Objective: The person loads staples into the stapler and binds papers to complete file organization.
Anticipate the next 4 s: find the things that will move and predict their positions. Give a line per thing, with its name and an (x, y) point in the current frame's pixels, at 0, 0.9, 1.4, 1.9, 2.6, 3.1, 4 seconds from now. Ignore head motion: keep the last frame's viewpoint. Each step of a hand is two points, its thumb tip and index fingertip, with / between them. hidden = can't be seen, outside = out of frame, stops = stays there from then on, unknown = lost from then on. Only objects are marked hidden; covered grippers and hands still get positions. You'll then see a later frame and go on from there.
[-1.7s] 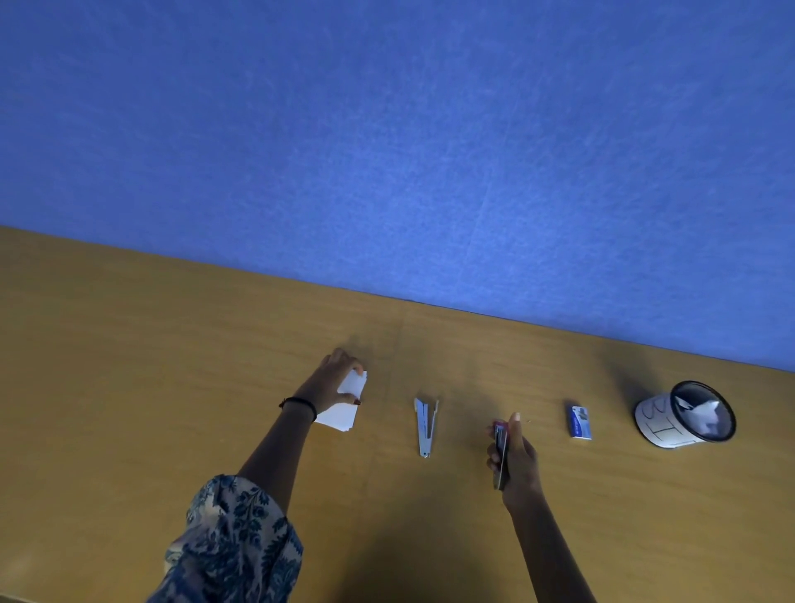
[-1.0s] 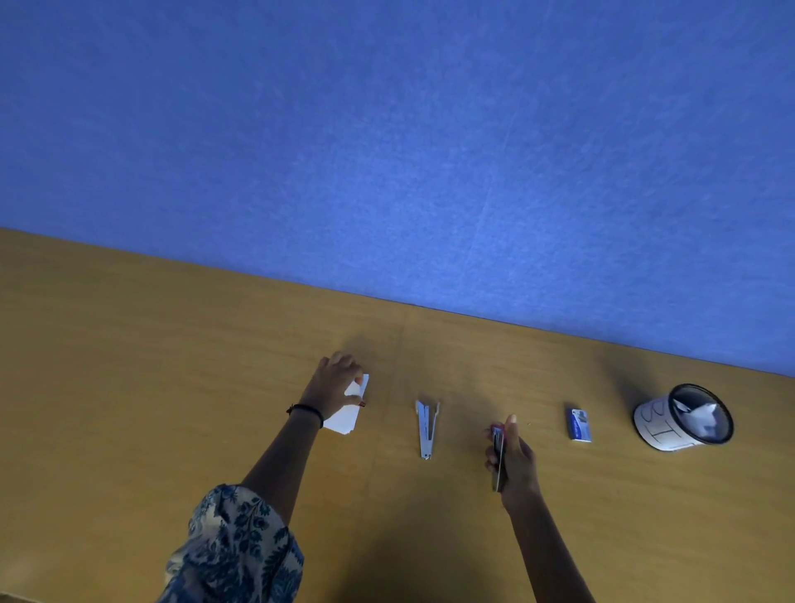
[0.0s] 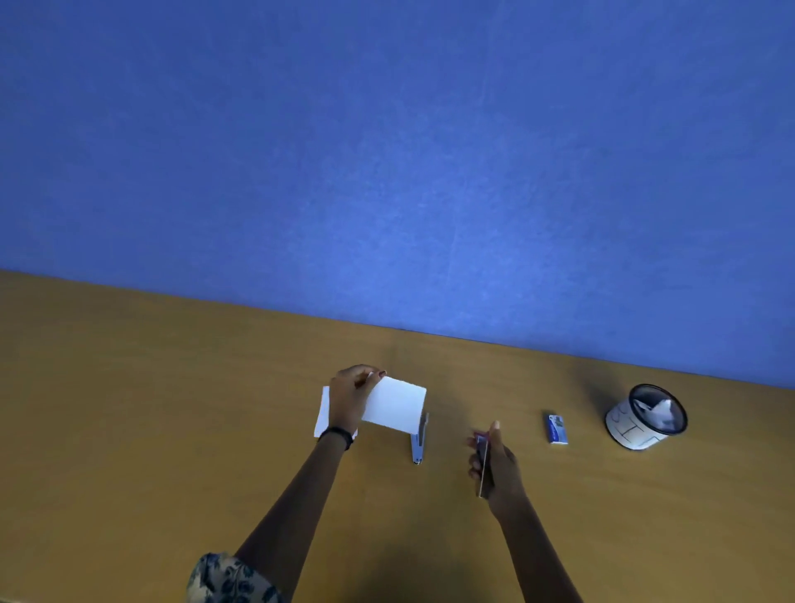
white paper sheet: (394, 404) (485, 430) (489, 460) (499, 465) (497, 471) (494, 460) (477, 434)
pink-tipped metal stapler: (482, 464) (524, 474) (539, 472) (547, 471) (539, 473) (537, 463) (493, 492)
left hand: (381, 375)/(385, 382) (459, 423)/(459, 423) (459, 443)/(481, 454) (464, 443)/(500, 450) (498, 431)/(508, 473) (494, 444)/(497, 461) (471, 417)/(459, 427)
right hand: (493, 422)/(467, 436) (497, 444)/(505, 451) (523, 456)/(515, 450) (532, 463)/(525, 457) (538, 470)/(516, 458) (518, 455)/(512, 445) (483, 452)/(468, 461)

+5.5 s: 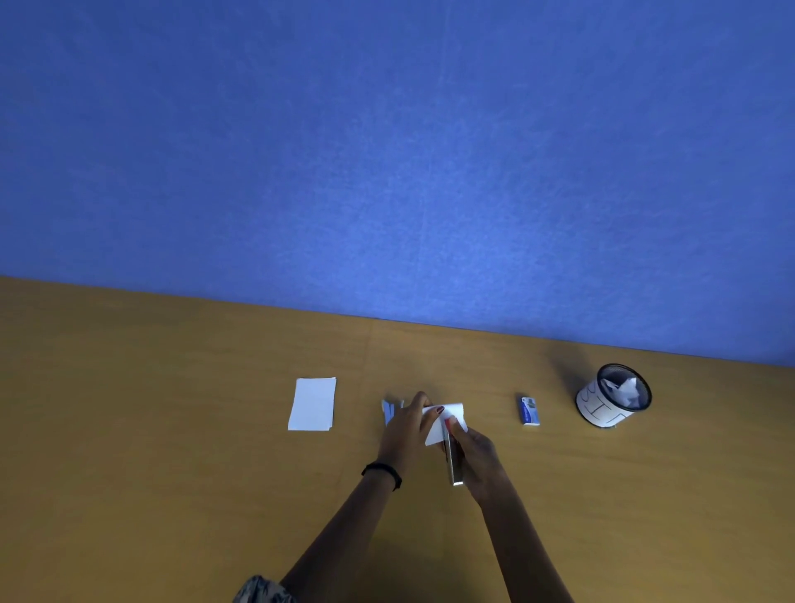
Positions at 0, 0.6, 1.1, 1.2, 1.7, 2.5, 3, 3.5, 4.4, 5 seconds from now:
white paper sheet: (441, 420) (427, 405) (400, 392) (398, 391) (397, 390) (430, 402) (453, 404) (462, 424) (466, 462) (475, 436)
pink-tipped metal stapler: (453, 454) (459, 444) (448, 423) (445, 421) (440, 420) (449, 431) stops
left hand: (438, 408)/(429, 415) (421, 398)/(409, 405) (396, 392)/(394, 390) (393, 390)/(391, 386) (388, 396)/(391, 388) (419, 391)/(423, 398) (428, 409)/(441, 389) (447, 421)/(455, 403) (462, 442)/(460, 457) (472, 438)/(480, 455)
right hand: (443, 419)/(432, 433) (458, 418)/(447, 429) (445, 406)/(455, 406) (440, 402)/(451, 402) (435, 409)/(448, 405) (431, 398)/(425, 398) (450, 401)/(453, 412) (467, 424)/(464, 433) (468, 480)/(474, 429) (466, 461)/(479, 417)

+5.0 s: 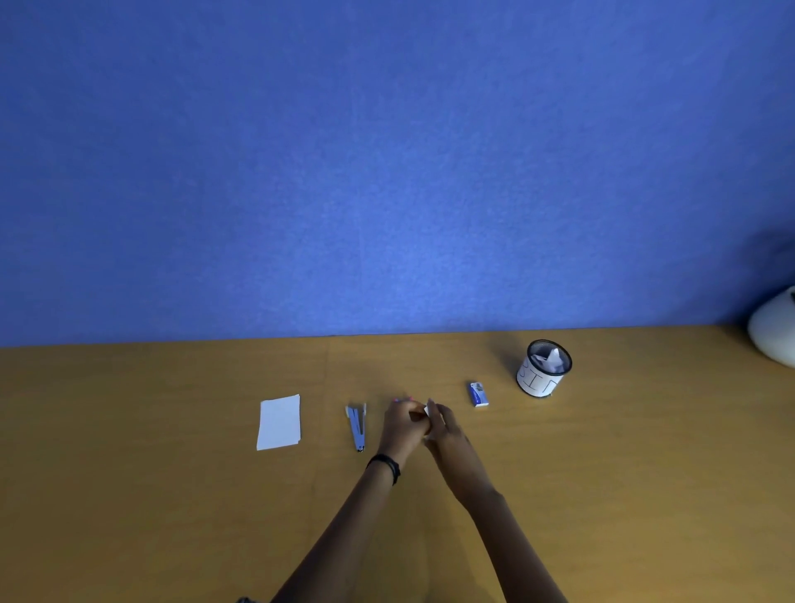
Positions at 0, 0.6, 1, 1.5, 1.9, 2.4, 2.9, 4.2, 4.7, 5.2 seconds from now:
white paper sheet: (427, 413) (435, 412) (439, 412) (449, 409) (454, 415) (473, 416) (493, 428) hidden hidden hidden
left hand: (425, 415)/(433, 426) (440, 420)/(450, 429) (440, 413)/(434, 406) (447, 406)/(448, 411) (455, 412)/(452, 416) (465, 405)/(472, 394) (453, 429)/(457, 421) unknown
right hand: (423, 437)/(430, 397) (442, 429)/(433, 413) (444, 421)/(437, 409) (451, 422)/(445, 413) (452, 424)/(447, 421) (487, 428)/(469, 400) (498, 423)/(493, 416) unknown

